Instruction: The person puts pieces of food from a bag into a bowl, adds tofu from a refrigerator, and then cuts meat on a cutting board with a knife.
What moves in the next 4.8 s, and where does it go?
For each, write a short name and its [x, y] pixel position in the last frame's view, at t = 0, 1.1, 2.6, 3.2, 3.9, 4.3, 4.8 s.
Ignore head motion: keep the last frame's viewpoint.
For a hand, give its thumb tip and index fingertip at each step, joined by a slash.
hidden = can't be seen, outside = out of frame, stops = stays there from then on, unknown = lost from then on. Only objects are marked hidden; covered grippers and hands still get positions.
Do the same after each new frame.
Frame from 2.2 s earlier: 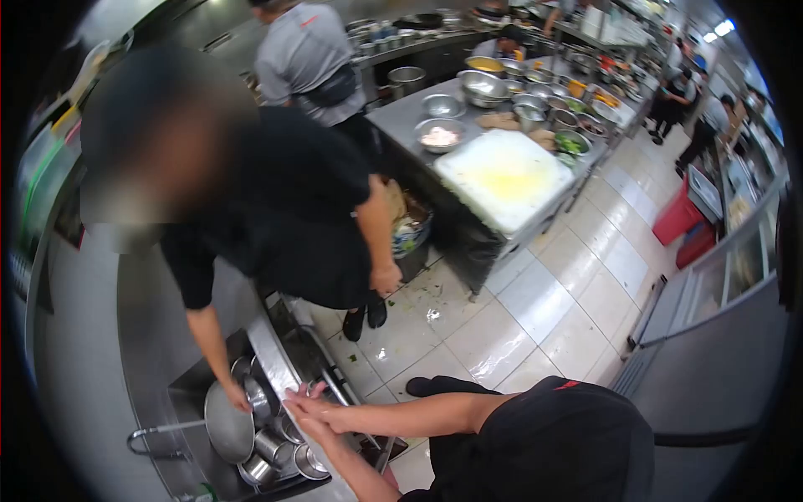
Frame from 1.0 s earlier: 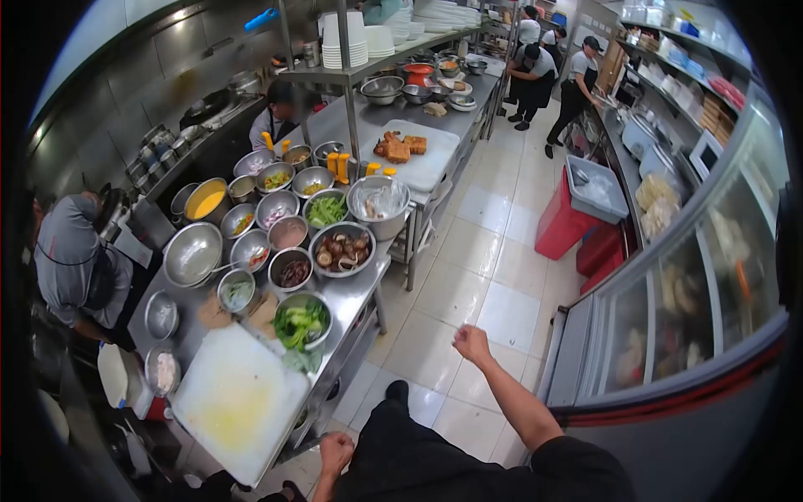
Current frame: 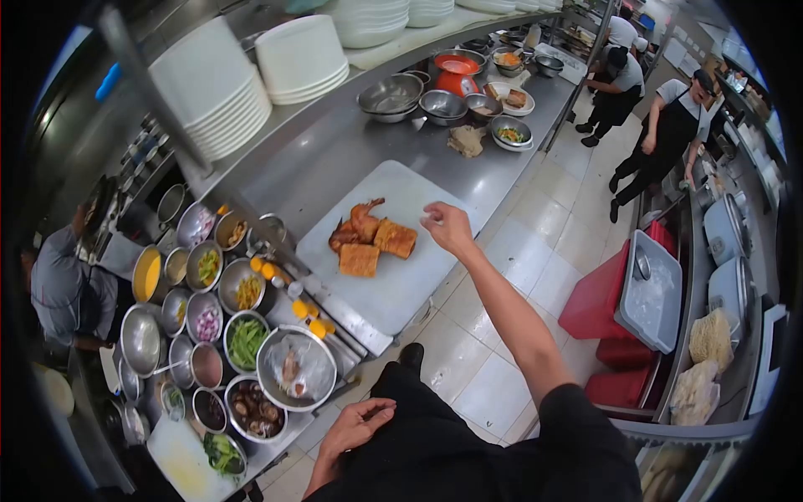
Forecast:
steel mixing bowl: [442, 105] [451, 81] [524, 462] [566, 463] [534, 386] [607, 326] [652, 363]
clear plastic bag of pale food chunks: [694, 393] [694, 393] [694, 393] [694, 393] [694, 393] [694, 393] [692, 414]
left hand: [391, 409]/[393, 402] [447, 192]/[443, 206] [542, 450]/[548, 447] [579, 442]/[579, 442] [541, 369]/[541, 365] [604, 307]/[604, 305] [652, 342]/[654, 344]
right hand: [422, 222]/[425, 208] [460, 112]/[459, 102] [475, 471]/[467, 476] [556, 499]/outside [436, 423]/[425, 419] [578, 376]/[571, 379] [695, 409]/[692, 413]

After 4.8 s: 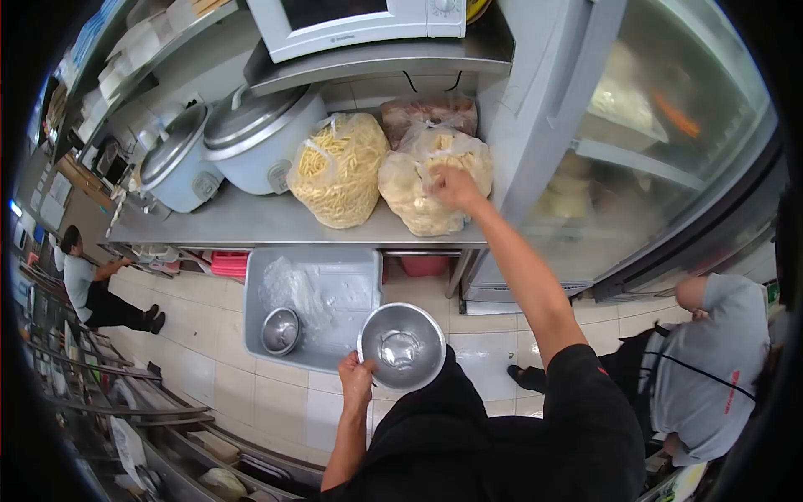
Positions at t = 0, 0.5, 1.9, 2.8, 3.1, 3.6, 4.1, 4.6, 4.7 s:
steel mixing bowl: [401, 346] [394, 283] [398, 240] [413, 232] [415, 230] [415, 234] [411, 243] [415, 247] [408, 247]
clear plastic bag of pale food chunks: [434, 179] [432, 171] [425, 173] [428, 169] [415, 161] [415, 161] [431, 174] stops
pale yellow food chunk: hidden [444, 177] [386, 248] [399, 240] [401, 238] [405, 245] [400, 251] stops
handful of pale yellow food chunks: hidden hidden hidden [445, 157] [429, 167] [405, 228] [409, 238] stops
left hand: [373, 361]/[373, 353] [364, 303]/[365, 293] [368, 253]/[368, 254] [385, 245]/[387, 243] [386, 243]/[388, 240] [386, 245]/[388, 243] [383, 256]/[385, 249] [386, 263]/[387, 256] [381, 262]/[381, 256]
right hand: [426, 180]/[429, 176] [449, 174]/[442, 164] [435, 162]/[444, 148] [434, 144]/[436, 147] [426, 156]/[423, 158] [406, 221]/[405, 214] [438, 131]/[440, 132] [426, 175]/[425, 157] [424, 171]/[427, 156]

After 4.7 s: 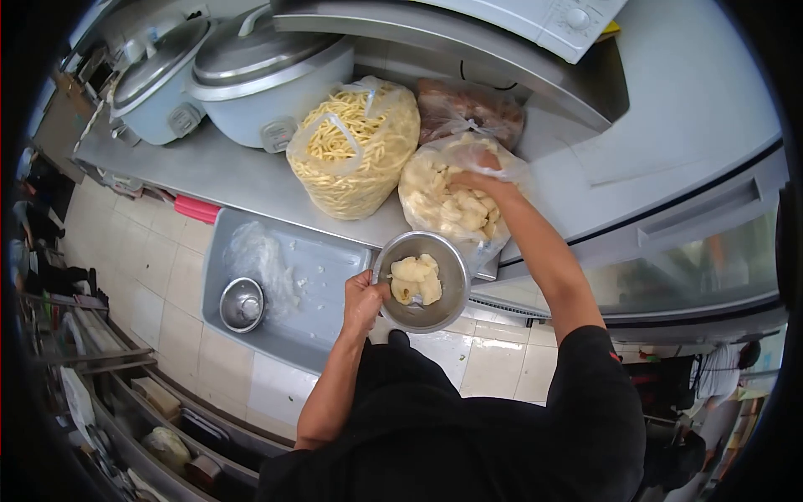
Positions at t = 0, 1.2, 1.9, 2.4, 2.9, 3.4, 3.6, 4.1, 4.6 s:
steel mixing bowl: [420, 281] [411, 294] [426, 311] [435, 321] [478, 327] [489, 330] [484, 326] [469, 312] [466, 309]
clear plastic bag of pale food chunks: [463, 195] [374, 182] stops
pale yellow food chunk: [406, 287] [392, 293] [408, 306] [418, 313] [470, 312] [484, 317] [479, 314] [464, 304] [461, 299]
handful of pale yellow food chunks: [422, 275] [418, 291] [433, 310] [442, 321] [484, 330] [494, 332] [488, 327] [473, 314] [471, 309]
glass refrigerator door: [684, 257] [684, 257] [681, 317] [676, 351] [642, 415] [508, 446] stops
right hand: [453, 186]/[460, 167] [485, 240]/[495, 219] unknown

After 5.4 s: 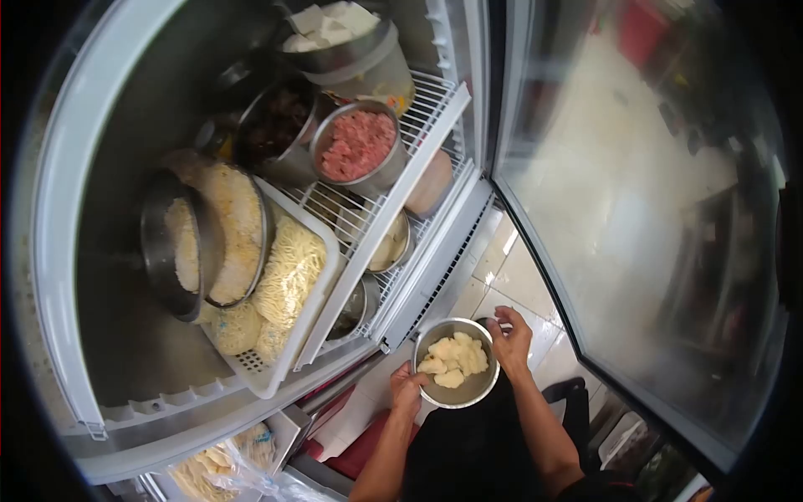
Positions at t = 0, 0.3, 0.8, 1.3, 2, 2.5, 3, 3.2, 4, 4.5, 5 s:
steel mixing bowl: [455, 363] [466, 362] [465, 345] [477, 355] [464, 368] [466, 365] [471, 381] [470, 375] [474, 368] [474, 362] [463, 328]
pale yellow food chunk: [433, 365] [442, 365] [442, 351] [456, 366] [448, 381] [448, 377] [452, 390] [450, 384] [460, 373] [459, 370] [445, 338]
handful of pale yellow food chunks: [459, 355] [469, 355] [467, 337] [479, 344] [465, 358] [468, 354] [475, 371] [474, 366] [477, 359] [475, 352] [462, 317]
shallow steel bowl with a few tofu pieces: [245, 69] [245, 69] [245, 69] [241, 81] [238, 93] [243, 126] [259, 131] [259, 131] hidden hidden hidden
left hand: [427, 375]/[426, 363] [435, 375]/[435, 364] [439, 361]/[437, 351] [454, 379]/[450, 363] [449, 396]/[441, 381] [449, 391]/[441, 373] [450, 403]/[446, 389] [448, 397]/[445, 381] [458, 384]/[454, 368] [459, 383]/[452, 365] [445, 346]/[439, 333]
right hand: [492, 314]/[496, 305] [497, 279]/[499, 274] [473, 215]/[477, 201] [236, 119]/[225, 90] [244, 106]/[242, 100] [269, 135]/[268, 130] [354, 186]/[349, 162] [484, 272]/[492, 270] [432, 221]/[437, 201] [388, 136]/[393, 135] [398, 123]/[401, 118]

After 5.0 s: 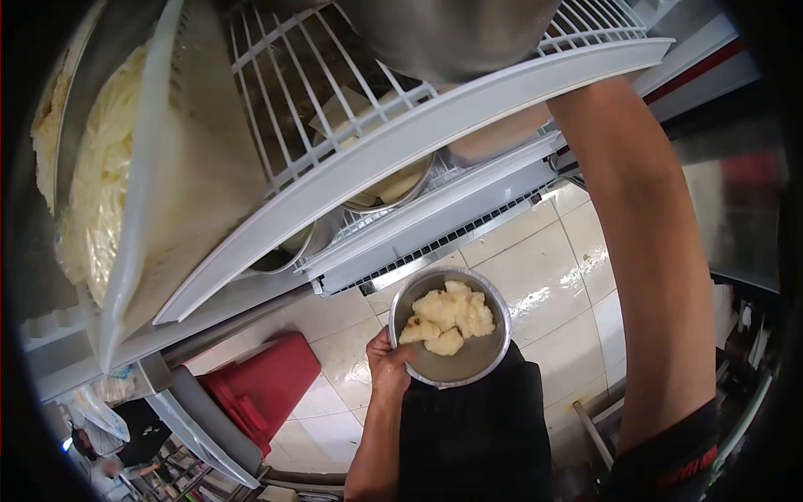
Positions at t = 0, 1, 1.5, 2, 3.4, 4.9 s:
steel mixing bowl: [449, 326] [459, 329] [460, 368] [454, 370] [449, 359] [458, 386]
pale yellow food chunk: [419, 330] [426, 329] [424, 359] [418, 363] [417, 358] [424, 383]
handful of pale yellow food chunks: [454, 311] [467, 317] [474, 362] [449, 389] [446, 375] [455, 407]
white tofu slices: hidden hidden hidden [464, 371] [458, 346] [471, 387]
left hand: [414, 341]/[414, 321] [413, 349]/[418, 327] [407, 374]/[415, 354] [405, 377]/[409, 361] [403, 372]/[412, 350] [412, 401]/[426, 367]
right hand: [490, 9]/[494, 10] outside [685, 207]/[638, 120] [541, 367]/[556, 324] [613, 101]/[608, 89] [503, 434]/[524, 413]

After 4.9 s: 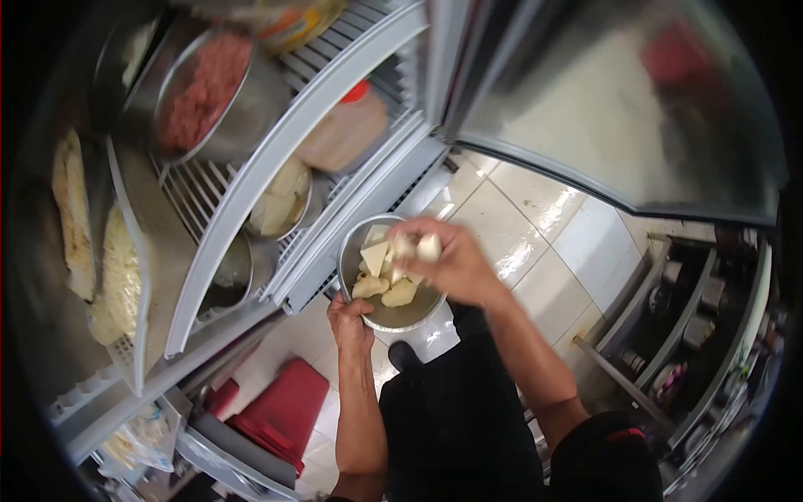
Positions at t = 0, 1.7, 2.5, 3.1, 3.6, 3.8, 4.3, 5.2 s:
steel mixing bowl: [390, 274] [753, 328] [757, 350] [757, 350] hidden hidden hidden hidden
handful of pale yellow food chunks: [399, 290] [753, 323] [759, 344] hidden hidden hidden hidden hidden
glass refrigerator door: [621, 113] [656, 204] hidden hidden hidden hidden hidden hidden
white tofu slices: [378, 252] [754, 332] hidden hidden hidden hidden hidden hidden
white tofu slices: [417, 248] [750, 329] [757, 347] hidden hidden hidden hidden hidden
left hand: [368, 306]/[363, 276] [702, 232]/[690, 226] [669, 342]/[664, 327] outside outside outside outside outside
right hand: [401, 255]/[395, 227] [752, 325]/[745, 317] outside outside outside outside outside outside

